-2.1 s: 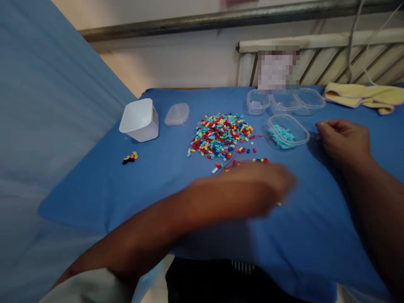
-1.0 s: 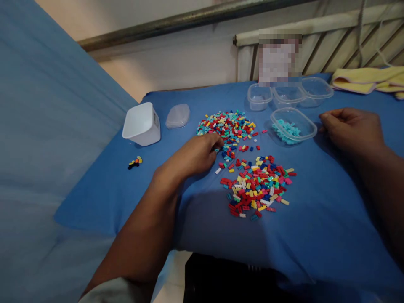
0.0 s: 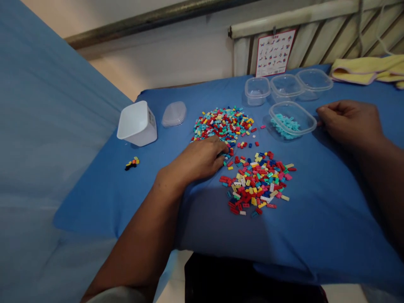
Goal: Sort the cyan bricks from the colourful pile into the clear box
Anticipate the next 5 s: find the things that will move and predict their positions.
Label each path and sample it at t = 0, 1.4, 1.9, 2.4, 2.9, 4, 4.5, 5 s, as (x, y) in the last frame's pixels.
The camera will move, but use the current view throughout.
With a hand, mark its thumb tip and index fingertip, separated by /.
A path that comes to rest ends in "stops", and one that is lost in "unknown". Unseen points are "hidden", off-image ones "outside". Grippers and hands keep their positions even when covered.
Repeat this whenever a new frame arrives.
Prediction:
small cyan brick: hidden (220, 154) (227, 151) (285, 110) hidden hidden hidden hidden
left hand: (223, 158)/(222, 159) (214, 157)/(217, 160) (225, 157)/(228, 156) (278, 119)/(283, 114) (230, 121)/(230, 122) (217, 153)/(226, 151) (217, 156)/(221, 154) (220, 158)/(226, 158)

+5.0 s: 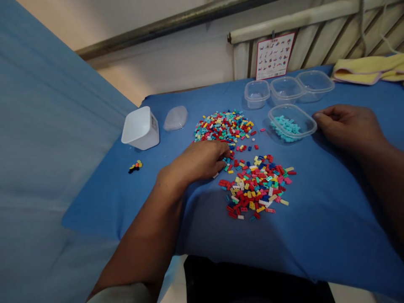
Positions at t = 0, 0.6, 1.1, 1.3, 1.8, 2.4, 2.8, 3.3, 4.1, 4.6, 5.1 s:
small cyan brick: hidden hidden (238, 141) (271, 127) hidden hidden hidden hidden hidden hidden hidden
left hand: (220, 162)/(225, 161) (220, 166)/(220, 168) (238, 148)/(235, 147) (269, 133)/(266, 132) (270, 110)/(269, 114) (215, 144)/(221, 141) (215, 149)/(222, 142) (214, 150)/(223, 144) (212, 148)/(217, 149) (213, 151)/(218, 152) (211, 150)/(219, 152)

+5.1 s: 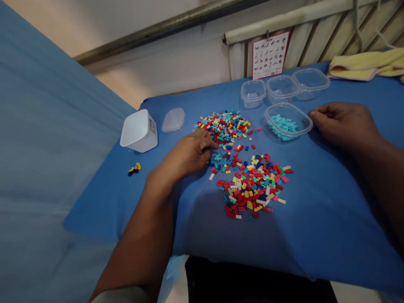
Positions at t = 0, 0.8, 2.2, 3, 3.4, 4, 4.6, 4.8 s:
small cyan brick: hidden hidden (220, 144) (283, 102) hidden hidden hidden hidden
left hand: (207, 151)/(216, 152) (212, 160)/(220, 158) (219, 148)/(217, 147) (276, 108)/(283, 103) (216, 138)/(222, 139) (218, 150)/(220, 150) (220, 150)/(227, 146) (221, 149)/(227, 149)

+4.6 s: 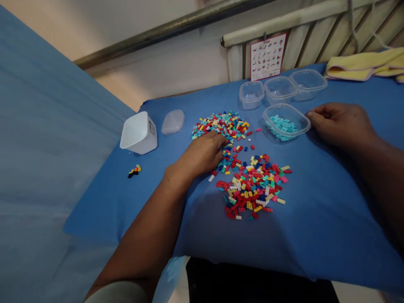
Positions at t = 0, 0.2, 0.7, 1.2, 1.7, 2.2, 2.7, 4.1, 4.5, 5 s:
pile of mixed colourful bricks with cyan pieces: (222, 127) (222, 127) (222, 127) (222, 127) (222, 127) (222, 127) (222, 127) (222, 127) (222, 127) (230, 136)
left hand: (219, 151)/(226, 147) (220, 150)/(227, 150) (218, 153)/(222, 156) (234, 144)/(237, 143) (258, 116)/(262, 118) (226, 143)/(229, 144) (242, 129)/(244, 130) (197, 141)/(197, 142) (190, 161)/(195, 148) (210, 141)/(215, 131)

